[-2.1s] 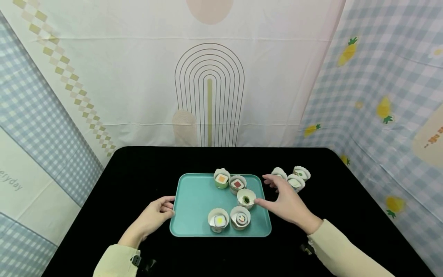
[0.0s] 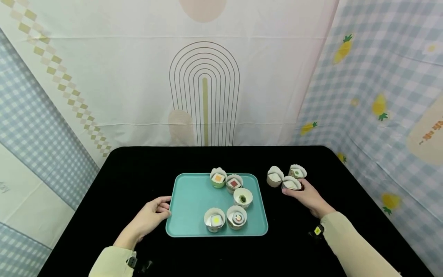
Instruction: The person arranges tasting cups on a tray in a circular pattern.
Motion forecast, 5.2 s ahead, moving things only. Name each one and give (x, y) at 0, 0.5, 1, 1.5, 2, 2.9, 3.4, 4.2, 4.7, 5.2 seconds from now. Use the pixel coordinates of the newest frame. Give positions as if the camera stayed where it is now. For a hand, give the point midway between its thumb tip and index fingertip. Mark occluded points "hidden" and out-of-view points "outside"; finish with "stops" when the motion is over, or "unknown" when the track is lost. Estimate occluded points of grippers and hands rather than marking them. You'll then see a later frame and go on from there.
blue-grey paper cup with white square: (291, 185) (291, 186) (292, 187) (292, 189) (265, 184) (203, 199) (200, 204) (199, 207) stops
right hand: (289, 186) (290, 186) (289, 188) (288, 191) (259, 186) (201, 201) (200, 207) stops

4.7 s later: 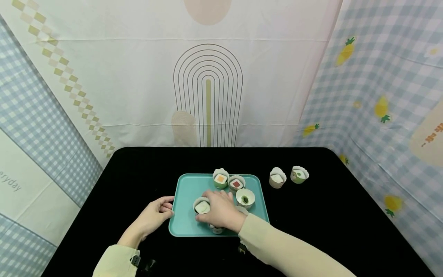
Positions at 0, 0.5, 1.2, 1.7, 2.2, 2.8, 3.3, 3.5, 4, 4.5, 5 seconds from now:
pinkish paper cup with white square: (278, 178) (278, 178) (278, 178) (278, 178) (278, 178) (278, 177) (278, 177) (278, 177) (278, 177) (279, 175) (256, 171)
right hand: (200, 207) (200, 208) (243, 177) (276, 169) (280, 173) (278, 178) (277, 178) (277, 179) (277, 180) (277, 178) (254, 172)

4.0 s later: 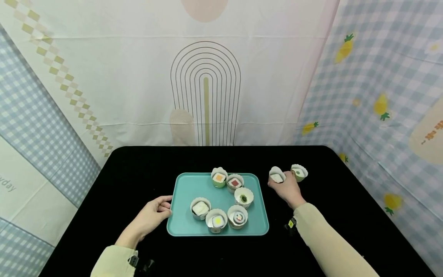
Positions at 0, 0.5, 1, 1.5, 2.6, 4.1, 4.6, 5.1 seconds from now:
pinkish paper cup with white square: (277, 176) (277, 174) (254, 170) (206, 186) (195, 188) (195, 192) stops
right hand: (276, 179) (275, 177) (252, 171) (206, 186) (196, 186) (197, 184) (236, 166) (275, 175)

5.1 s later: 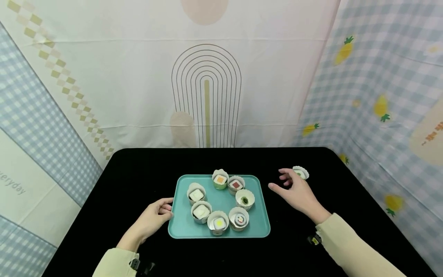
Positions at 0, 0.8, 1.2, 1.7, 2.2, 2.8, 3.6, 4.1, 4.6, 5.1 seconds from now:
green paper cup with green-dotted square: (300, 173) (300, 173) (299, 174) (300, 173) (300, 174) (300, 173) (247, 162) (211, 174) (203, 173) (203, 180)
right hand: (276, 176) (305, 172) (302, 170) (298, 175) (299, 176) (300, 174) (245, 162) (210, 175) (203, 173) (202, 176)

